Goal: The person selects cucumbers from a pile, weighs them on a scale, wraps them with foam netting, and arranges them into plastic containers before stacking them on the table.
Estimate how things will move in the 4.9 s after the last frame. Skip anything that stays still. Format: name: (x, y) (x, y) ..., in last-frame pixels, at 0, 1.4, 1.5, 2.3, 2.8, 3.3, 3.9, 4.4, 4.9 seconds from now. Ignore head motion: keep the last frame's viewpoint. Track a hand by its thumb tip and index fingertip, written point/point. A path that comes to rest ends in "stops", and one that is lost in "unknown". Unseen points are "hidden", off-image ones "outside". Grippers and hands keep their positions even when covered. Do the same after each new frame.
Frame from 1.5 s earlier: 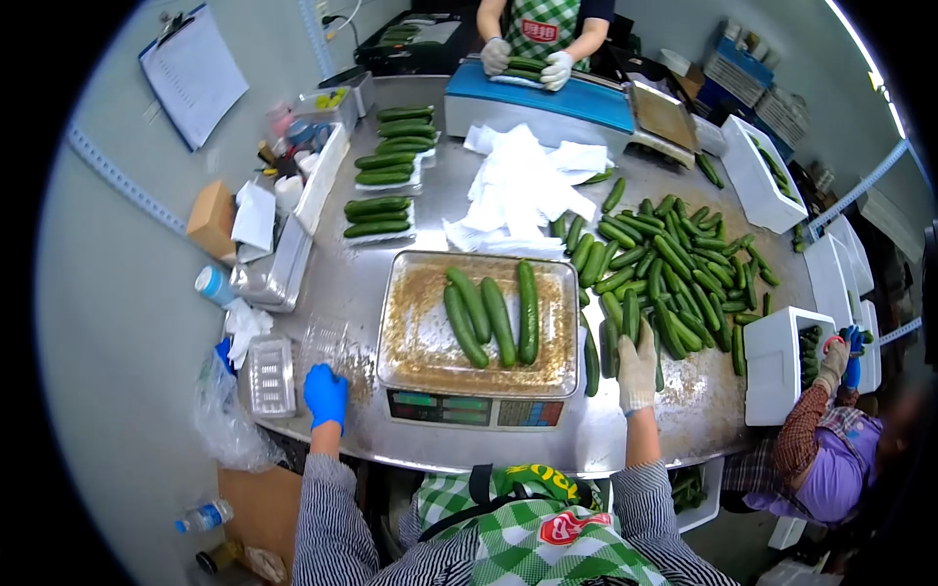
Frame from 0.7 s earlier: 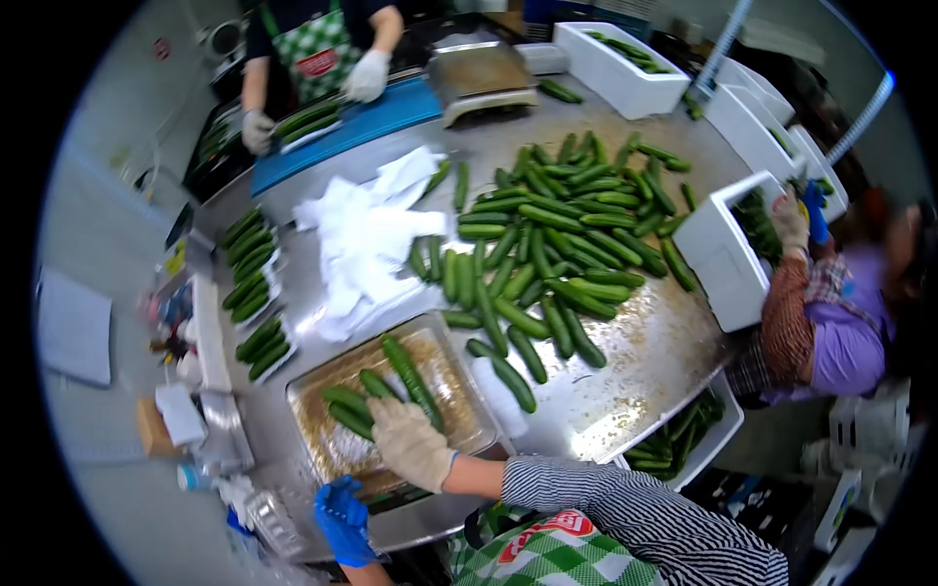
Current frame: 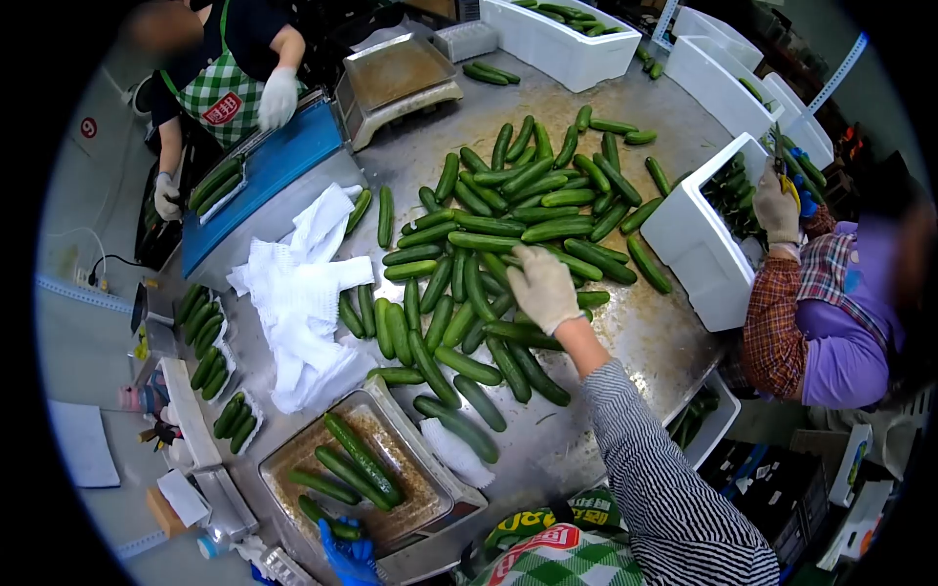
short green cucumber: (327, 519) (317, 530) (319, 534) (444, 503) (503, 408) hidden hidden hidden hidden
medium green cucumber: (352, 476) (352, 476) (352, 476) (352, 476) (352, 476) (352, 476) (352, 472) (393, 513) (504, 367)
long dark green cucumber: (528, 335) (486, 403) (442, 419) (370, 442) stops
lighter green cucumber: hidden hidden hidden hidden hidden (395, 426) (378, 433) stops
clear plastic container: hidden (386, 582) (402, 579) (511, 562) outside outside (438, 534) outside (472, 584)
left hand: (319, 522)/(334, 515) (306, 537)/(328, 535) (308, 545)/(331, 540) (451, 549)/(467, 530) outside (338, 576)/(369, 571) (392, 503)/(379, 502) (431, 559)/(434, 536) (447, 581)/(452, 572)
right hand: (512, 271)/(519, 252) (534, 407)/(502, 424) (485, 423)/(457, 443) (410, 540)/(397, 514) (471, 403)/(470, 390) (386, 458)/(382, 415) (371, 449)/(362, 430) (383, 535)/(373, 512) (508, 346)/(513, 313)

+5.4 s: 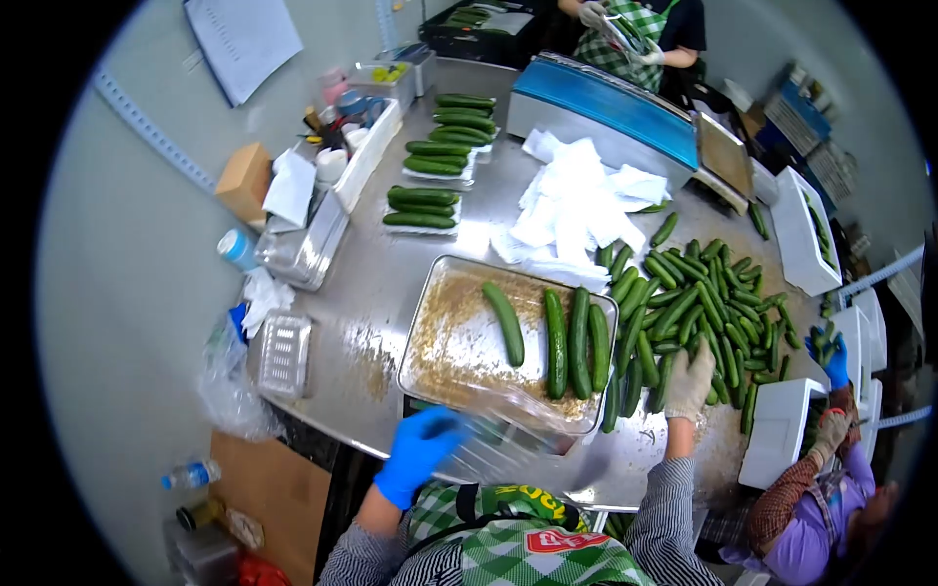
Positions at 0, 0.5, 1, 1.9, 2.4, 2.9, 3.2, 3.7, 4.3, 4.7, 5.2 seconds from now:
curved green cucumber: (507, 322) (494, 338) (502, 352) stops
long glossy cucumber: (555, 343) (555, 343) (555, 343) (555, 343) (555, 343) (555, 343) (556, 326) (556, 329) (557, 341) (557, 341) (536, 330)
lighter green cucumber: (599, 347) (599, 347) (599, 347) (599, 347) (599, 347) (598, 336) (563, 337) (524, 329) (531, 342) (531, 342) (516, 337)
clear plastic container: (498, 437) (436, 337) (471, 322) (526, 418) (516, 444) (401, 416) (351, 372) (362, 342) (348, 332) (356, 339) (370, 339)
white foam netting sheet: hidden hidden (582, 229) (545, 395) (524, 434) (400, 411) (349, 369) (361, 338) (348, 327) (356, 335) (370, 336)
left hand: (462, 434)/(464, 421) (396, 353)/(392, 337) (446, 319)/(453, 313) (497, 466)/(509, 461) (497, 482)/(507, 464) (386, 458)/(375, 444) (344, 416)/(331, 403) (347, 380)/(339, 366) (337, 368)/(326, 356) (342, 379)/(334, 364) (353, 375)/(346, 361)
right hand: (685, 352)/(705, 335) (498, 352)/(521, 342) (579, 223)/(600, 219) (557, 430)/(562, 408) (534, 490)/(527, 462) (599, 352)/(619, 336) (559, 353)/(572, 347) (525, 354)/(535, 335) (589, 359)/(610, 344) (581, 353)/(600, 333) (536, 349)/(560, 316)

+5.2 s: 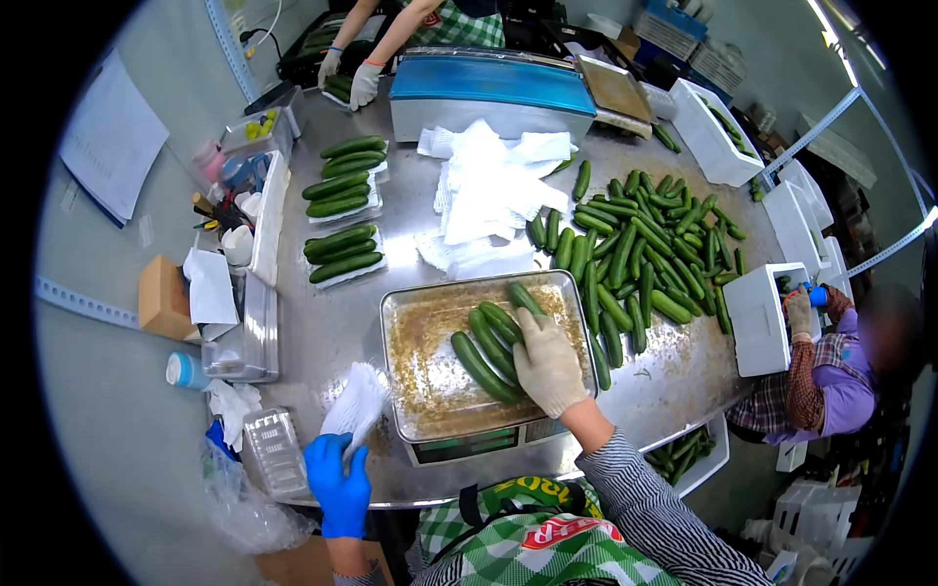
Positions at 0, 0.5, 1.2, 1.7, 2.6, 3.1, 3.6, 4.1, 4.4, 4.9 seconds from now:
curved green cucumber: (481, 371) (470, 359) (458, 396) (454, 403) (452, 399) (452, 399) (467, 396) (481, 403) stops
long glossy cucumber: (509, 333) (492, 331) (472, 361) (477, 376) (474, 361) stops
long dark green cucumber: (529, 308) (529, 308) (529, 308) (529, 308) (529, 308) (529, 308) (529, 308) (529, 308) (529, 308) (543, 335)
lighter green cucumber: (492, 347) (480, 341) (462, 376) (461, 385) stops
clear plastic container: (356, 410) (372, 405) (463, 394) (466, 398) (464, 385) (459, 386) (459, 386) (471, 388) (478, 389) (481, 389)
white foam netting sheet: (355, 407) (370, 400) (463, 393) (466, 397) (465, 376) (459, 385) (459, 385) (473, 388) (478, 389) (483, 389)
left hand: (359, 452)/(347, 443) (373, 444)/(366, 432) (444, 423)/(453, 408) (438, 422)/(450, 409) (447, 416)/(450, 413) (449, 413)/(452, 408) (458, 420)/(459, 412) (462, 405)/(408, 368) (468, 405)/(417, 370) (443, 394)/(406, 359)
right hand: (516, 349)/(526, 310) (485, 390)/(506, 316) (485, 383)/(489, 343) (476, 385)/(474, 364) (492, 431)/(487, 405) (509, 424)/(490, 417) (508, 410)/(510, 376) (512, 408)/(527, 366) (517, 409)/(529, 368) (576, 348)/(587, 318)

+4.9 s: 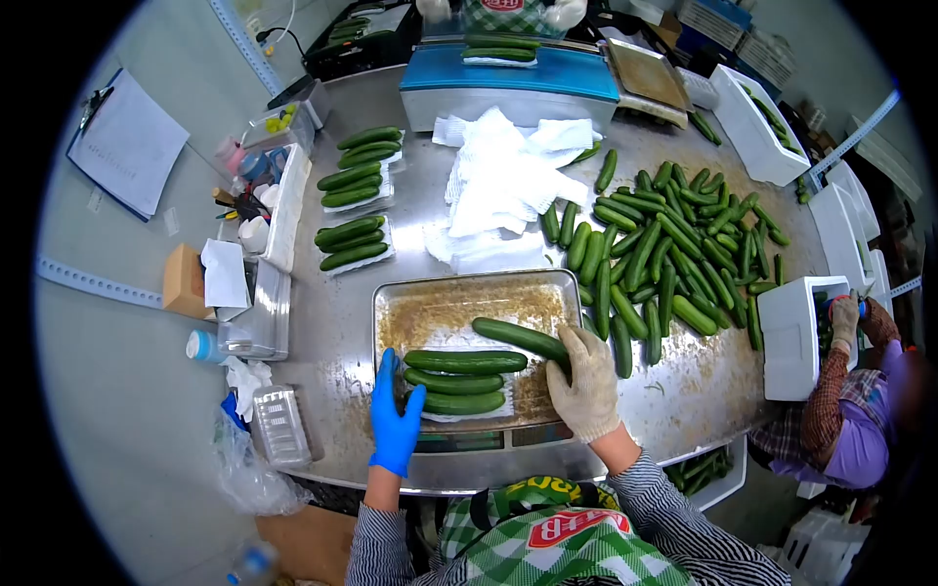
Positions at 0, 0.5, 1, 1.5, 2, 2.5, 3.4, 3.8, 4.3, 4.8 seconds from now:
curved green cucumber: (462, 403) (462, 403) (462, 403) (462, 403) (462, 403) (458, 404) (452, 405) (453, 406) (449, 404) (330, 295)
long glossy cucumber: (466, 362) (458, 363) (452, 363) (452, 364) (451, 365) (451, 365) (448, 362) (451, 362) (445, 358) (318, 260)
long dark green cucumber: (528, 340) (531, 339) (531, 339) (531, 339) (530, 331) (429, 399) (449, 384) (446, 383) (440, 379) (320, 276)
clear plastic container: (460, 390) (454, 394) (454, 394) (454, 394) (454, 394) (454, 394) (449, 395) (449, 393) (444, 386) (323, 281)
white foam netting sheet: (462, 390) (457, 394) (457, 394) (457, 394) (457, 394) (454, 394) (449, 395) (449, 393) (445, 384) (324, 283)
left hand: (420, 390)/(388, 352) (403, 381)/(397, 352) (405, 373)/(394, 349) (410, 371)/(397, 346) (368, 371)/(367, 352) (476, 413)/(459, 389) (395, 385)/(387, 362) (407, 393)/(387, 359) (406, 397)/(386, 354) (289, 293)/(280, 270)
right hand: (557, 360)/(568, 329) (509, 378)/(500, 353) (508, 375)/(499, 359) (509, 377)/(496, 365) (554, 365)/(564, 329) (481, 420)/(481, 395) (505, 385)/(519, 353) (510, 379)/(520, 353) (506, 369)/(514, 345) (343, 256)/(366, 238)

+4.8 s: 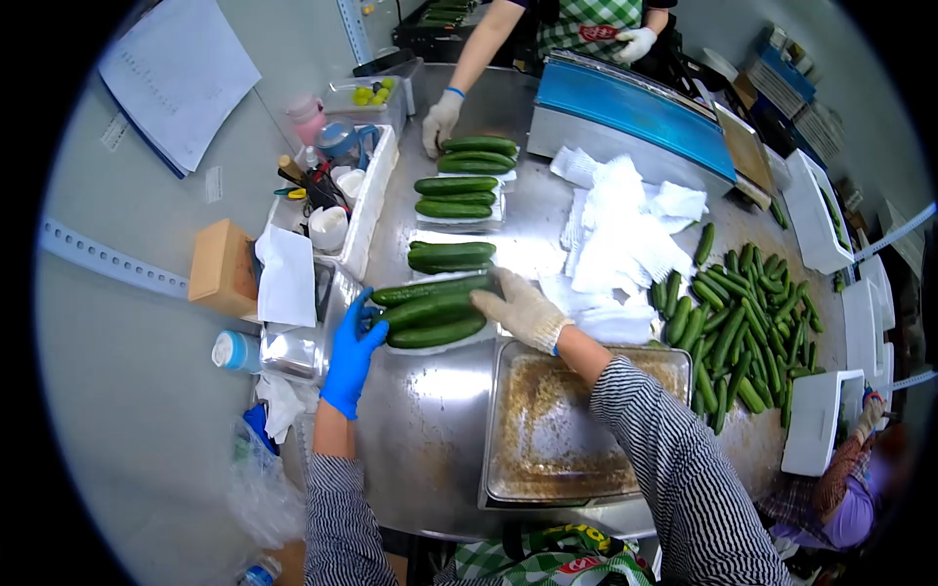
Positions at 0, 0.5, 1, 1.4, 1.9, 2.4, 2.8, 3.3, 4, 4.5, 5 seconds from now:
curved green cucumber: (437, 334) (443, 346) (461, 331) (469, 251) (467, 189) (458, 187) stops
long glossy cucumber: (431, 290) (442, 306) (459, 293) (479, 217) (480, 166) hidden hidden hidden hidden hidden hidden
long dark green cucumber: (431, 311) (442, 325) (461, 309) (474, 229) (474, 173) (461, 172) stops
clear plastic container: (435, 319) (442, 332) (454, 316) (472, 237) (473, 179) (462, 182) stops
white foam netting sheet: (437, 322) (444, 335) (462, 279) (474, 242) (473, 184) hidden hidden hidden hidden hidden (462, 188)
packed tray of cucumbers: (451, 259) (451, 259) (462, 251) (473, 189) (480, 141) stops
packed tray of cucumbers: (456, 198) (456, 198) (456, 198) (466, 148) (476, 113) stops
straight green cucumber: hidden hidden hidden hidden hidden hidden hidden (785, 353) (785, 329) (724, 348) (588, 419)
thick dark green cucumber: hidden hidden hidden hidden hidden hidden hidden hidden (776, 327) (715, 365) (595, 422)
long green cucumber: hidden hidden hidden hidden hidden hidden hidden hidden hidden (729, 384) (615, 410)
slightly curved green cucumber: hidden hidden hidden hidden hidden hidden hidden hidden hidden (778, 265) (696, 358)
left hand: (385, 325)/(370, 289) (439, 357)/(404, 299) (454, 345)/(445, 290) (465, 264)/(459, 212) (455, 207)/(465, 152) (648, 325)/(666, 293) (730, 391)/(745, 363) (782, 367)/(779, 351) (789, 351)/(777, 329) (730, 395)/(720, 368) (605, 416)/(584, 420)
right hand: (475, 298)/(493, 276) (483, 306)/(491, 293) (573, 285)/(571, 272) (655, 345)/(654, 325) (732, 382)/(743, 372) (720, 365)/(740, 350) (802, 357)/(808, 360) (820, 344)/(821, 342) (819, 319)/(819, 320) (776, 284)/(780, 286) (728, 354)/(715, 331)

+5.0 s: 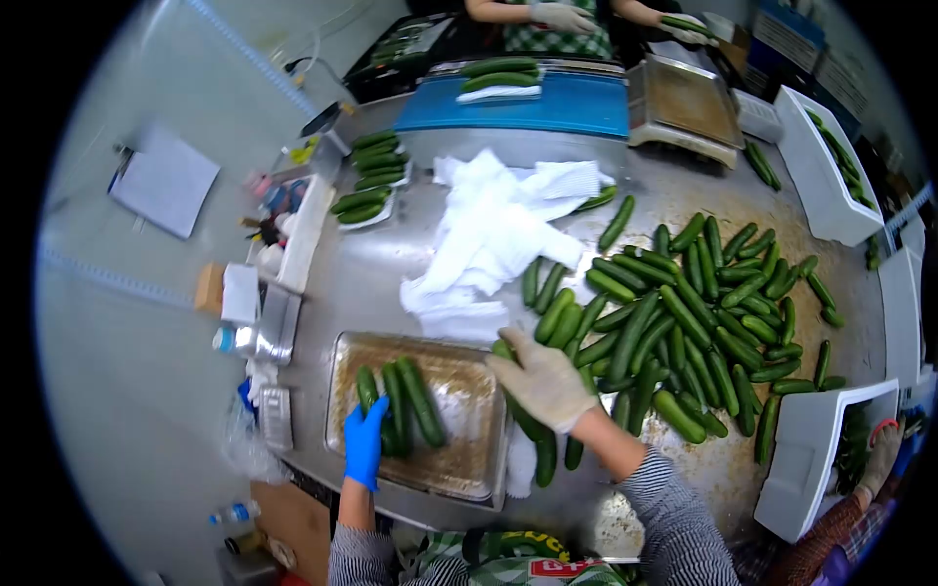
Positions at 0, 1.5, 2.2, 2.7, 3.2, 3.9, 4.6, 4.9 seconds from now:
long green cucumber: (421, 401) (421, 401) (421, 401) (413, 384) (541, 411) (590, 406) (590, 406) hidden
slightly curved green cucumber: (507, 360) (439, 416) stops
slender green cucumber: hidden hidden hidden hidden hidden (477, 429) (471, 410) (588, 374)
clear plastic container: hidden (277, 408) (248, 434) (255, 435) (258, 425) (260, 425) (264, 413) (259, 409)
left hand: (381, 399)/(384, 402) (288, 425)/(285, 426) (250, 453)/(257, 467) (271, 457)/(277, 467) (261, 447)/(272, 466) (275, 436)/(284, 453) (272, 431)/(283, 439) (270, 440)/(280, 453)
right hand: (493, 358)/(508, 329) (491, 504)/(497, 490) (441, 478)/(450, 461) (405, 430)/(409, 405) (551, 468)/(553, 448) (485, 470)/(488, 459) (480, 445)/(499, 412) (581, 395)/(610, 376)

